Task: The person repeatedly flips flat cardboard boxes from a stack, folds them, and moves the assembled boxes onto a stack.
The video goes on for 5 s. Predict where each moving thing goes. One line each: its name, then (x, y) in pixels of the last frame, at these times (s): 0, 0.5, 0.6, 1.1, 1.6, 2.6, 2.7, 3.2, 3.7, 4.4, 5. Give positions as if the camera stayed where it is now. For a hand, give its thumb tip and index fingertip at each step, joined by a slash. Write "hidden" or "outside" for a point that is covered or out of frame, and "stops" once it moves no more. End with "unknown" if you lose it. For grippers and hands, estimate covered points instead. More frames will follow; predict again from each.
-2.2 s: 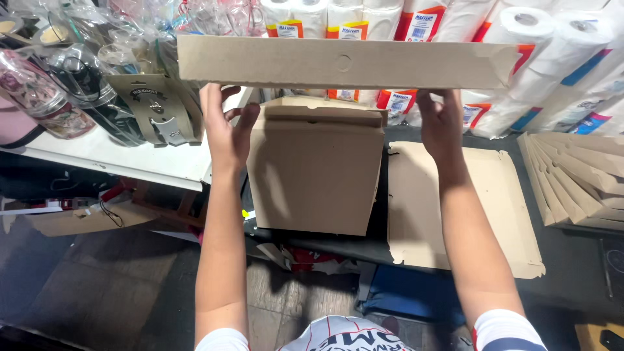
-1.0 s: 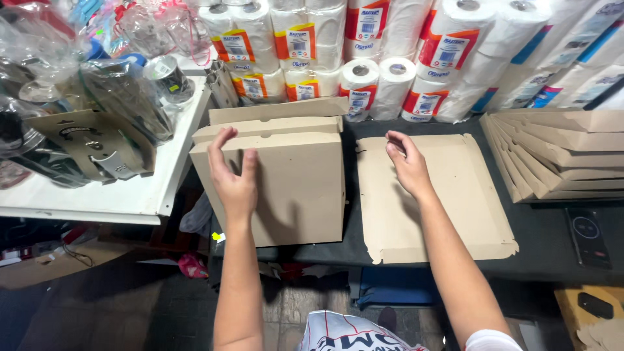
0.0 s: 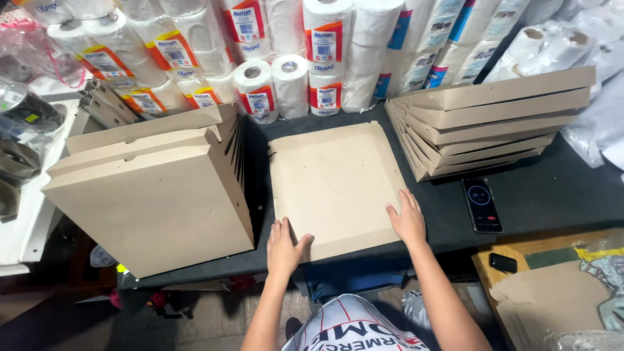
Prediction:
brown cardboard box blank: (337, 189) (338, 191) (337, 191) (334, 184) (384, 190) (345, 193) (345, 191) (344, 189) stops
left hand: (311, 234)/(286, 219) (305, 227)/(282, 218) (299, 226)/(279, 218) (284, 216)/(263, 211) (300, 216)/(270, 191) (282, 227)/(292, 204) (280, 222)/(289, 200) (367, 265)/(362, 239) (358, 237)/(360, 237) (355, 231)/(356, 231) (355, 231)/(358, 231)
right hand: (387, 205)/(400, 192) (388, 204)/(398, 190) (387, 209)/(394, 189) (398, 224)/(404, 197) (424, 198)/(436, 192) (424, 208)/(412, 185) (425, 213)/(416, 185) (417, 240)/(418, 228) (416, 235)/(418, 219) (408, 219)/(414, 218) (403, 218)/(408, 215)

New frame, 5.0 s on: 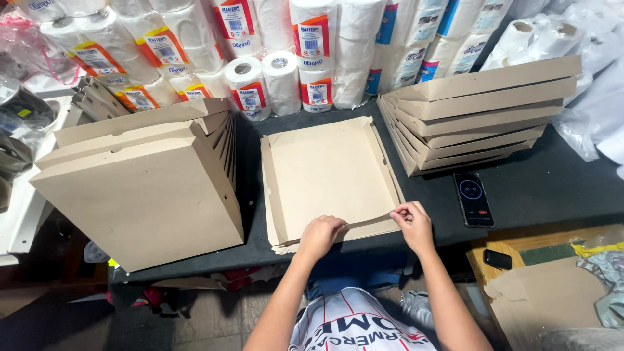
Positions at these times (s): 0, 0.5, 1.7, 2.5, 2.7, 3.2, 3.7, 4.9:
brown cardboard box blank: (331, 179) (336, 179) (323, 171) (323, 170) (324, 172) (343, 178) (329, 180) (320, 170)
left hand: (343, 225)/(345, 225) (325, 257)/(323, 244) (363, 235)/(363, 231) (360, 233)/(359, 231) (362, 233)/(361, 231) (319, 245)/(320, 238) (329, 252)/(333, 252) (343, 230)/(345, 227)
right hand: (391, 212)/(396, 209) (409, 197)/(410, 191) (370, 232)/(374, 228) (365, 229)/(367, 224) (374, 226)/(376, 219) (415, 203)/(418, 192) (394, 194)/(405, 183) (369, 224)/(376, 214)

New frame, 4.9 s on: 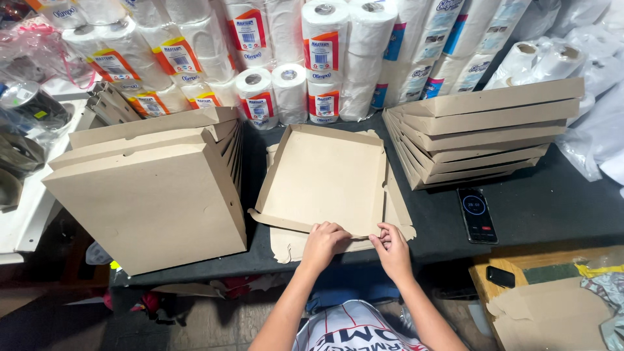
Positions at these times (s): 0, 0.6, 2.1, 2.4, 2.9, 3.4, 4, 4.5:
left hand: (346, 241)/(348, 239) (363, 239)/(367, 238) (359, 256)/(365, 256) (372, 245)/(371, 244) (365, 245)/(364, 237) (366, 239)/(367, 238) (369, 237)/(368, 237) (372, 236)/(372, 235)
right hand: (373, 236)/(380, 226) (380, 236)/(380, 225) (377, 228)/(381, 212) (376, 237)/(382, 218) (376, 235)/(383, 218) (371, 236)/(373, 225) (380, 235)/(383, 225) (383, 232)/(385, 223)

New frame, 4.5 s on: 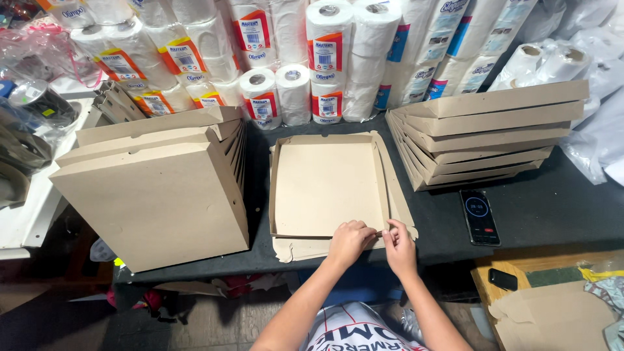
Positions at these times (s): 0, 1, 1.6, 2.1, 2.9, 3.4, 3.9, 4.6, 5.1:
brown cardboard box blank: (328, 186) (334, 185) (326, 185) (274, 150) (124, 86) (119, 94) (146, 116) stops
left hand: (373, 236)/(373, 234) (295, 243)/(291, 241) (272, 232)/(251, 210) (187, 215)/(145, 200) (50, 107)/outside (45, 110)/(1, 84) (86, 119)/(67, 104) (230, 163)/(229, 156) (295, 217)/(291, 204)
right hand: (384, 231)/(386, 222) (403, 215)/(399, 205) (407, 222)/(425, 176) (392, 170)/(428, 139) (208, 84)/(224, 55) (195, 84)/(204, 59) (222, 112)/(222, 87) (310, 158)/(313, 139) (370, 197)/(375, 185)

